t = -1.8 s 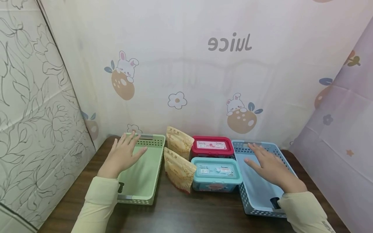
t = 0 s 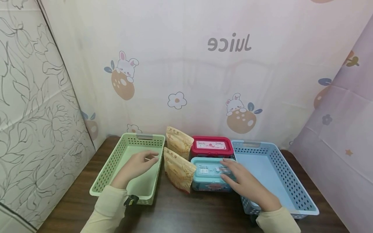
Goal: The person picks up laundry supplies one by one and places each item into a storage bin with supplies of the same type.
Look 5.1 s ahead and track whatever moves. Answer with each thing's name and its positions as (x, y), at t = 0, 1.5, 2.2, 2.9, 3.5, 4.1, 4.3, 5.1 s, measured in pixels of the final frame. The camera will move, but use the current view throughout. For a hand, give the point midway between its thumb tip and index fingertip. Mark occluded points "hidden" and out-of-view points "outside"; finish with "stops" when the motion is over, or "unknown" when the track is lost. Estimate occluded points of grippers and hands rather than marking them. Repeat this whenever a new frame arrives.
yellow stand-up soap pouch: (179, 171) (179, 170) (179, 171) (180, 170) (182, 165) (181, 161) (181, 160) (180, 158)
left hand: (163, 156) (173, 156) (173, 157) (174, 152) (173, 145) (171, 144) (170, 144) (167, 145)
right hand: (225, 170) (198, 178) (197, 181) (198, 178) (200, 173) (202, 164) (204, 161) (206, 153)

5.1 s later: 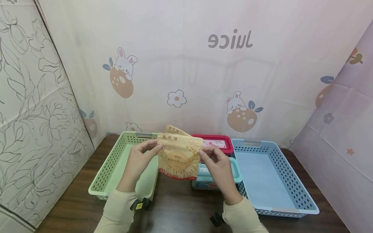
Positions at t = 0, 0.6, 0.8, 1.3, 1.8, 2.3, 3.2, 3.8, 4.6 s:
yellow stand-up soap pouch: (180, 157) (177, 157) (174, 155) (161, 152) (150, 148) (141, 142) (139, 138) (139, 142) (139, 145)
left hand: (167, 144) (162, 144) (159, 143) (146, 140) (134, 137) (126, 132) (126, 128) (127, 133) (126, 136)
right hand: (205, 152) (203, 150) (200, 149) (187, 146) (176, 142) (166, 136) (160, 133) (158, 136) (158, 139)

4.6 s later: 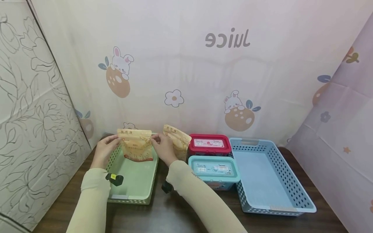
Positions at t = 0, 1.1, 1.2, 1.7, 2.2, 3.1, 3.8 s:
left hand: (123, 137) (123, 136) (123, 135) (122, 131) (120, 127) (124, 127) (142, 134)
right hand: (155, 139) (153, 141) (153, 141) (152, 136) (151, 136) (158, 142) (173, 145)

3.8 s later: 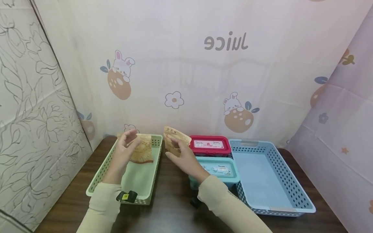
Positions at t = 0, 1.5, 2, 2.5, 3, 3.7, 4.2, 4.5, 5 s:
left hand: (142, 135) (172, 140) (175, 137) (175, 136) (173, 133) stops
right hand: (173, 146) (193, 149) (196, 147) (195, 147) (193, 147) (192, 148) stops

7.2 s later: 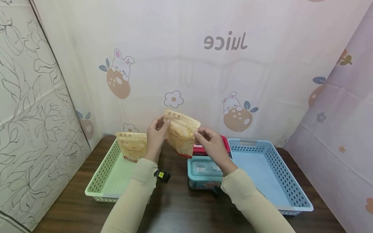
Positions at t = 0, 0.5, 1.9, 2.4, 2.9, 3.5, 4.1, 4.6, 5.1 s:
yellow stand-up soap pouch: (181, 133) (181, 135) (177, 141) (169, 142) (156, 145) (143, 147) (133, 150) (130, 152) (129, 158)
left hand: (173, 118) (169, 121) (163, 130) (154, 131) (140, 134) (126, 137) (114, 141) (112, 143) (113, 148)
right hand: (199, 135) (204, 132) (203, 134) (194, 136) (182, 139) (167, 141) (155, 144) (152, 146) (151, 152)

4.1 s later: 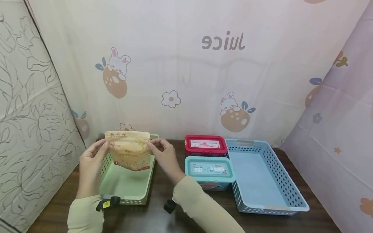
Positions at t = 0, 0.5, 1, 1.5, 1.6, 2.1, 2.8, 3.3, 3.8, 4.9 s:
yellow stand-up soap pouch: (129, 150) (126, 152) (126, 158) (125, 163) stops
left hand: (111, 141) (108, 143) (109, 149) (109, 155) (110, 156) (109, 156) (110, 155) (108, 153) (103, 150) (143, 157)
right hand: (152, 144) (149, 146) (148, 152) (147, 156) (147, 157) (146, 158) (145, 157) (148, 155) (153, 154) (176, 168)

